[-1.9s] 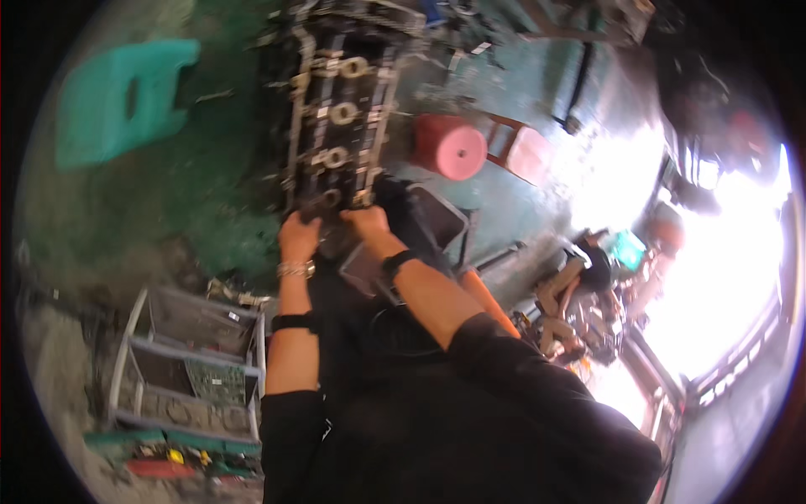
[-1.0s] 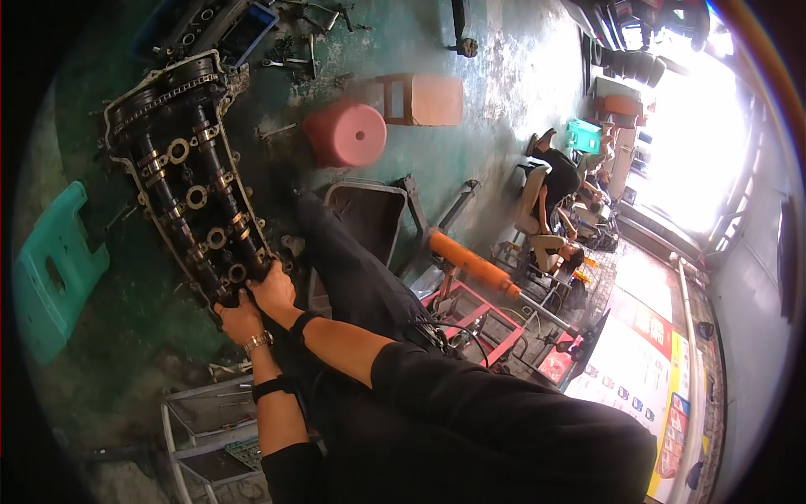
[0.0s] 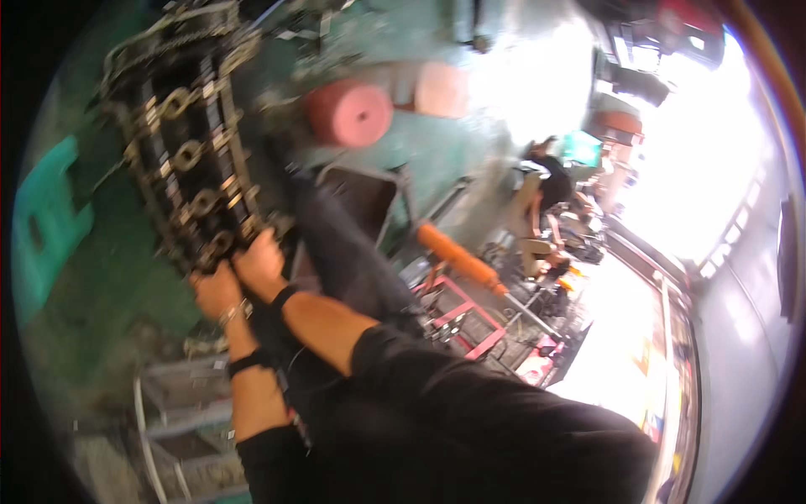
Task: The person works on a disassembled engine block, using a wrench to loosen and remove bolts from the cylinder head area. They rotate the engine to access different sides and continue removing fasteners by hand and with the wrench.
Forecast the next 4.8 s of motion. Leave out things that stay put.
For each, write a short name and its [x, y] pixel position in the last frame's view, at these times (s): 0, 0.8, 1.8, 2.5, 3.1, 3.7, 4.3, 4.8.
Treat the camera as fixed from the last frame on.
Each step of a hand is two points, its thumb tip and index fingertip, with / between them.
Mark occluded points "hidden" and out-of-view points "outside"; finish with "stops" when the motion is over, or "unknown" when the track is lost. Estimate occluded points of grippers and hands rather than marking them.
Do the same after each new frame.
left hand: [224, 260]/[199, 270] [224, 262]/[197, 278] [228, 264]/[199, 275] [229, 261]/[206, 277] [232, 262]/[204, 271] [222, 266]/[212, 267] [178, 286]/[194, 293] [180, 276]/[198, 276]
right hand: [237, 250]/[264, 235] [236, 255]/[259, 240] [238, 252]/[268, 238] [241, 253]/[270, 236] [246, 257]/[264, 232] [271, 198]/[287, 185] [229, 106]/[260, 99] [216, 113]/[263, 94]

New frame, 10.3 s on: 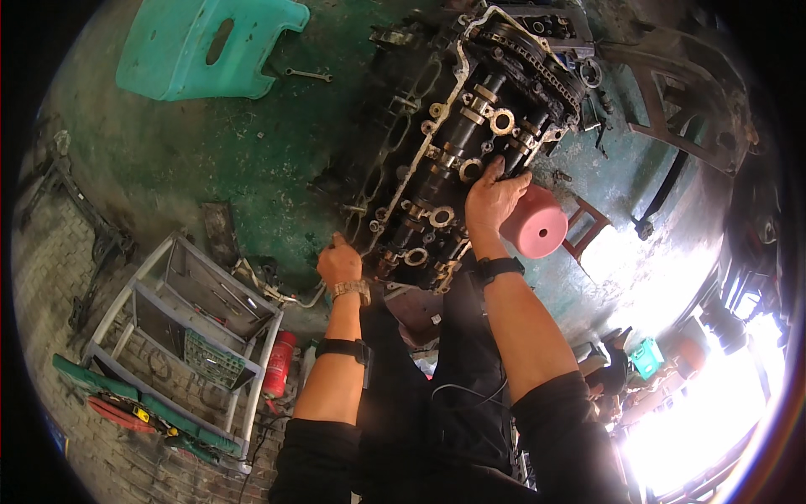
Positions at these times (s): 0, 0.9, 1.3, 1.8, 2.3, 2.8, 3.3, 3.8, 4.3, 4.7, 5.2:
left hand: [338, 232]/[339, 250] [341, 231]/[341, 249] [339, 230]/[339, 249] [339, 228]/[343, 248] [337, 228]/[345, 247] [362, 226]/[335, 228] [383, 211]/[340, 205] [419, 159]/[359, 159] [418, 149]/[374, 156] unknown

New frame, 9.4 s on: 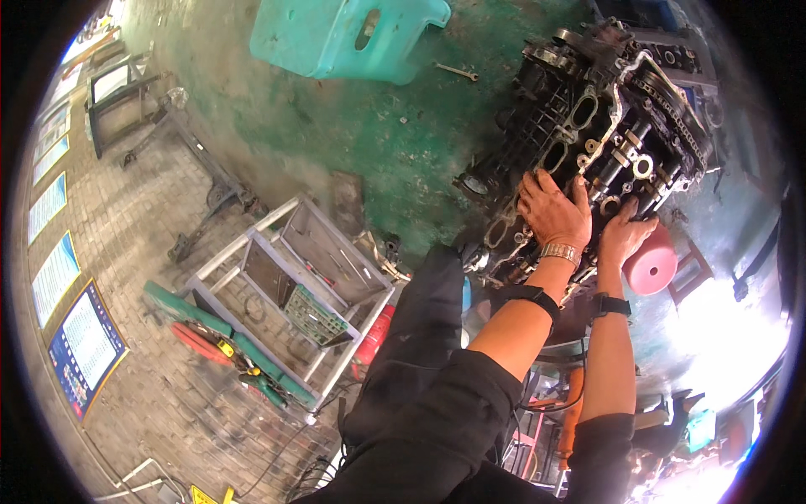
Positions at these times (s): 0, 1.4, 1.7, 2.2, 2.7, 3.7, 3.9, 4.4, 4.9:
engine block with exposed camshafts: [586, 170] [603, 177] stops
left hand: [575, 179]/[536, 170] [553, 169]/[517, 167] [547, 159]/[507, 160] [555, 156]/[535, 148] [673, 121]/[712, 132] [658, 139]/[713, 145] [652, 134]/[710, 153] [664, 135]/[710, 151] [665, 134]/[711, 147]
right hand: [631, 198]/[658, 214] [617, 194]/[641, 210] [613, 187]/[639, 203] [626, 194]/[650, 218] [452, 98]/[463, 102] [447, 74]/[449, 80] stops

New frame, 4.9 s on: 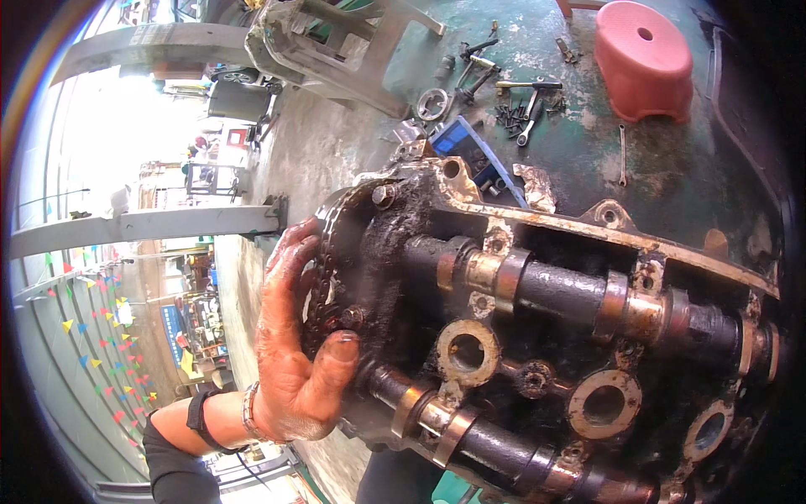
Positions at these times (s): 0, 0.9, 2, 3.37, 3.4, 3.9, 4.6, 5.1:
silver combination wrench: hidden [546, 447] [524, 388] [477, 461] [477, 461] [483, 424] [517, 405] [520, 401]
left hand: [354, 353]/[305, 237] [394, 254]/[359, 196] [356, 266]/[379, 257] stops
right hand: [556, 405]/[564, 401] [565, 416]/[565, 424] [562, 466]/[560, 447] [446, 470]/[451, 436] [441, 467]/[451, 429] [440, 433]/[456, 385] [473, 418]/[481, 372] [455, 415]/[466, 372]

